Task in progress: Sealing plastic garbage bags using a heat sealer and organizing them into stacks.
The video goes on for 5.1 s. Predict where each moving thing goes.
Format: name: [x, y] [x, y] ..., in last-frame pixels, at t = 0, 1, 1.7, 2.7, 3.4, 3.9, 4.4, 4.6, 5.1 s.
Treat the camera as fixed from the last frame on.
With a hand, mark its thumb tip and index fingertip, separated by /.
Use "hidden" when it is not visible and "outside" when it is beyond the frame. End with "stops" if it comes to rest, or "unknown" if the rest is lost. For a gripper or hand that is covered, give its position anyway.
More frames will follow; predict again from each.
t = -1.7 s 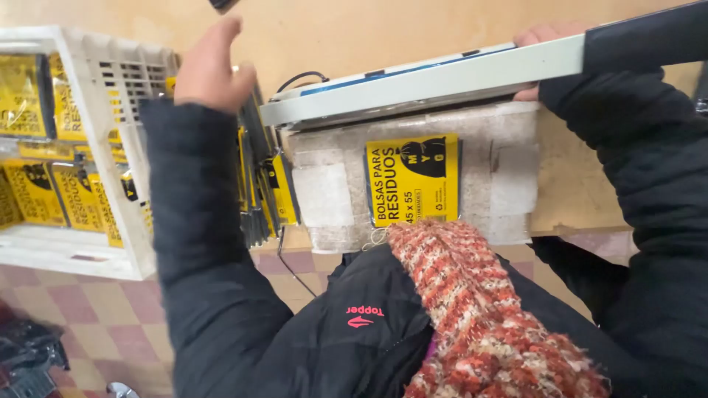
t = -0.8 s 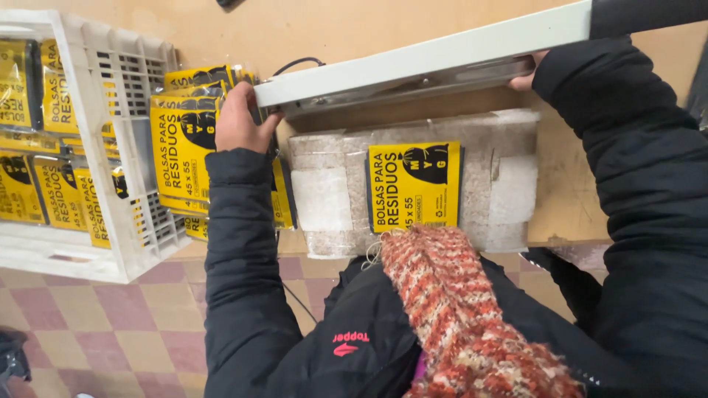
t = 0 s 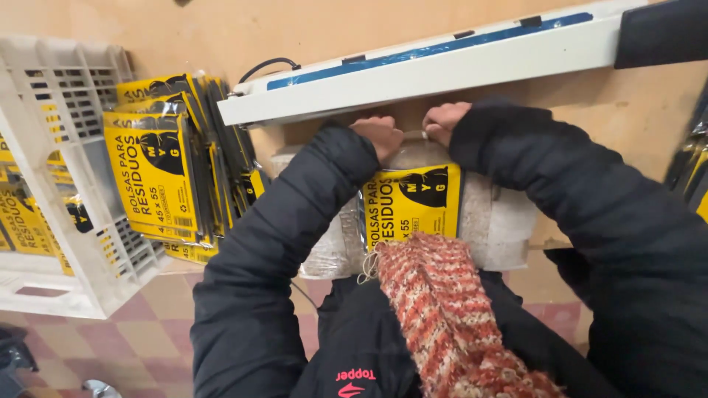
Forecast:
white heat sealer with black handle: [442, 69] [438, 53] [421, 27] [460, 23] [467, 45] [450, 37] [394, 108] [382, 105] [382, 105]
white taped support block: [407, 208] [407, 208] [407, 208] [407, 208] [407, 208] [407, 208] [396, 174] [398, 157] [388, 150]
yellow garbage bag pack: [413, 206] [413, 206] [413, 206] [413, 206] [413, 206] [413, 206] [413, 206] [413, 206] [395, 156]
left hand: [397, 137]/[395, 138] [408, 116]/[391, 108] [222, 85]/[214, 73] outside [407, 18]/[399, 16] [375, 1]/[376, 23] [305, 194]/[259, 179] [319, 177]/[269, 161] [363, 127]/[338, 111]
right hand: [425, 128]/[425, 125] [417, 116]/[430, 110] [501, 37]/outside [495, 49]/outside [495, 59]/[497, 15] [486, 48]/[491, 24] [532, 77]/[552, 53] [511, 131]/[544, 100] [454, 64]/[465, 62]

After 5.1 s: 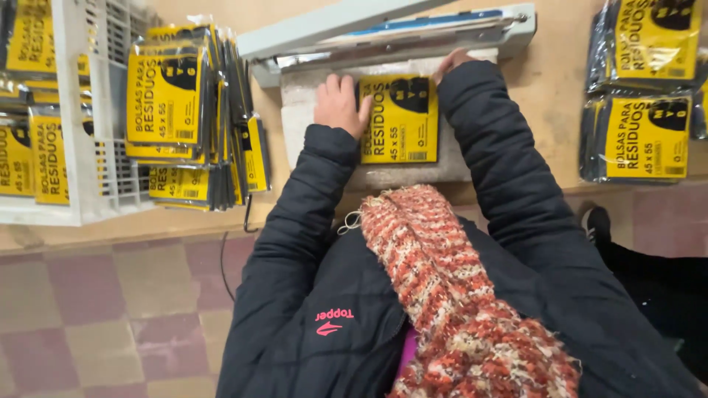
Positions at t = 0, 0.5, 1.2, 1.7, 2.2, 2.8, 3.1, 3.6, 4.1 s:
white heat sealer with black handle: [398, 35] [398, 35] [398, 35] [398, 35] [401, 38] [412, 40] stops
white taped support block: [389, 122] [400, 134] stops
yellow garbage bag pack: [398, 119] [403, 147] [384, 107] [382, 108] [388, 95] [397, 97] stops
yellow garbage bag pack: [164, 97] [164, 97] [164, 97] [164, 97] [164, 97] [165, 100] [154, 91] [335, 155] [330, 153]
left hand: [369, 99]/[351, 81] [352, 132]/[360, 128] [339, 83]/[329, 80] [336, 78]/[328, 77] [340, 72]/[330, 75] [212, 125]/[173, 115] [183, 109]/[172, 108] [353, 152]/[330, 140] [309, 136]/[288, 128]
right hand: [436, 73]/[444, 73] [454, 160]/[464, 162] [422, 51]/[434, 44] [419, 49]/[433, 54] [399, 22]/[427, 16] [418, 27]/[442, 19] [412, 23]/[436, 16] [405, 26]/[427, 26] [406, 24]/[432, 21]

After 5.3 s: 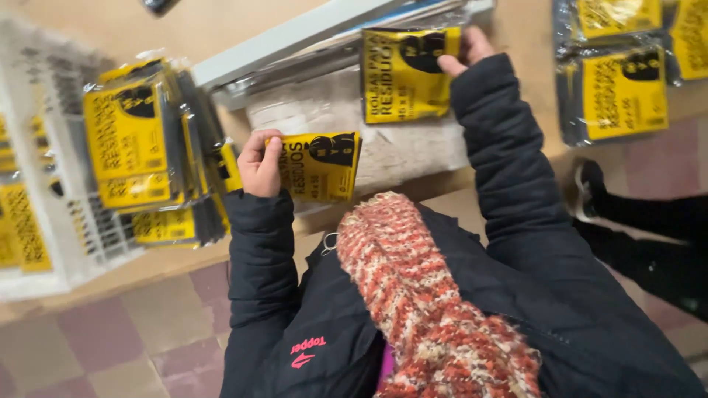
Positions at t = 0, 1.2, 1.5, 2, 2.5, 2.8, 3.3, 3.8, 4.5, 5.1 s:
white heat sealer with black handle: [354, 31] [354, 31] [354, 31] [354, 31] [354, 31] [354, 31] [354, 31] [354, 31] [339, 29] [332, 27]
yellow garbage bag pack: [410, 75] [512, 116] [529, 97] [523, 99] [506, 101] [493, 108] stops
yellow garbage bag pack: [319, 166] [349, 154] [363, 137] [363, 137] [363, 137] [342, 154] [336, 159] [342, 89] [352, 92] [357, 93]
yellow garbage bag pack: [126, 133] [126, 133] [126, 133] [126, 133] [126, 133] [126, 133] [126, 133] [126, 133] [126, 133] [110, 117]
left hand: [276, 142]/[279, 138] [300, 130]/[282, 127] [375, 124]/[364, 104] [492, 78]/[479, 72] [280, 142]/[267, 146] [307, 128]/[288, 128] [299, 112]/[295, 113] [297, 77]/[285, 77] [403, 137]/[392, 86] [167, 133]/[131, 120]
right hand: [437, 61]/[443, 43] [533, 95]/[545, 88] [564, 78]/[564, 73] [555, 85]/[564, 77] [539, 72]/[543, 59] [415, 107]/[425, 89] [382, 122]/[391, 91] [374, 36]/[392, 18] unknown

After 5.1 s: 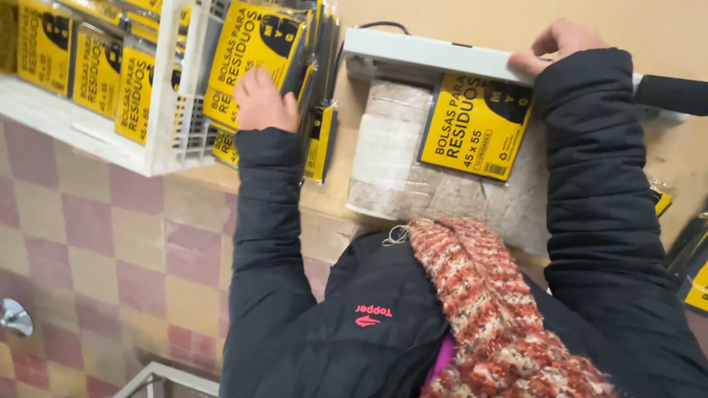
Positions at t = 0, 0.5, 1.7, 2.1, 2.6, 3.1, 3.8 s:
white heat sealer with black handle: [514, 69] [519, 77] [539, 70] [539, 70] [539, 70] [539, 70] [508, 75]
yellow garbage bag pack: [478, 125] [478, 125] [489, 113] [645, 177] [641, 183] stops
yellow garbage bag pack: [254, 57] [311, 76] [407, 141] [407, 148] [472, 152] [467, 128] [467, 126]
left hand: [289, 90]/[267, 66] [311, 109]/[310, 112] [383, 112]/[377, 107] [374, 102]/[375, 104] [428, 113]/[429, 113] [422, 92]/[412, 81] [428, 86]/[417, 89]
right hand: [517, 59]/[542, 51] [511, 61]/[533, 59] [504, 111]/[538, 95] [636, 174]/[655, 154] [563, 164]/[598, 127] [521, 76]/[527, 83] [494, 48]/[512, 52]

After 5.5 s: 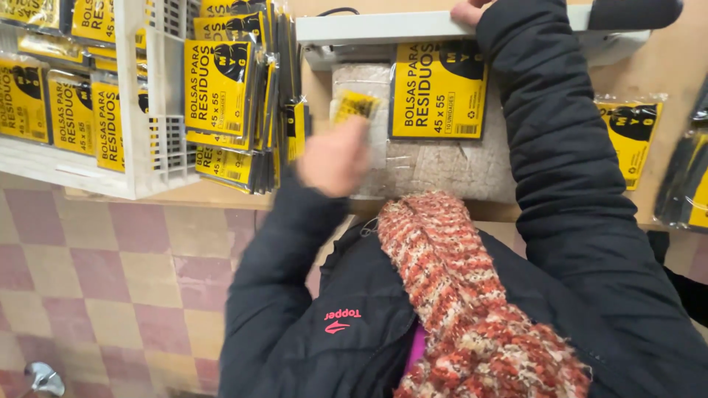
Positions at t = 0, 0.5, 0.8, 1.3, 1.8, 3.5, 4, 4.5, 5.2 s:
white heat sealer with black handle: hidden [465, 36] [465, 36] [465, 36] [465, 36] hidden hidden [454, 14] [427, 27]
yellow garbage bag pack: [439, 91] [439, 91] [431, 86] [602, 141] [607, 118] stops
yellow garbage bag pack: [354, 116] [390, 150] [390, 154] [380, 157] [410, 143] [426, 80] [426, 80] [426, 80] [452, 80]
yellow garbage bag pack: [217, 88] [217, 88] [217, 88] [217, 88] [217, 88] [204, 84] [200, 78] [205, 76] [412, 140]
left hand: [355, 142]/[352, 133] [374, 131]/[345, 103] [370, 130]/[353, 121] [359, 134]/[359, 125] [367, 108]/[370, 111] [243, 113]/[220, 101] [221, 101]/[214, 101] [219, 97]/[213, 91] [425, 154]/[424, 140]

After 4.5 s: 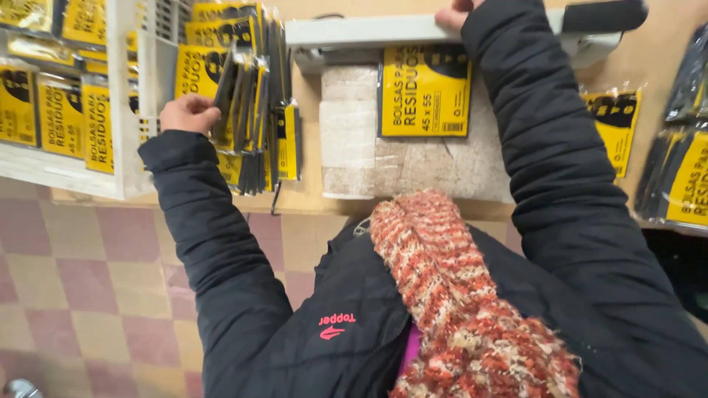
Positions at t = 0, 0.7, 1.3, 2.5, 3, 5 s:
white heat sealer with black handle: [454, 31] [429, 45] [429, 45] [429, 45] [429, 45] [417, 35]
yellow garbage bag pack: [426, 92] [449, 94] [581, 140] [576, 132] stops
yellow garbage bag pack: [202, 88] [410, 155] [377, 151] [412, 101] [418, 107] [405, 96]
left hand: [215, 109]/[210, 102] [424, 167]/[423, 153] [361, 115]/[334, 100] [372, 77]/[362, 72] [377, 84]/[361, 70] [365, 136]/[350, 122]
right hand: [436, 6]/[448, 4] [474, 89]/[490, 66] [602, 133]/[626, 122] [441, 44]/[453, 47] [446, 84]/[472, 58] [424, 30]/[440, 27]

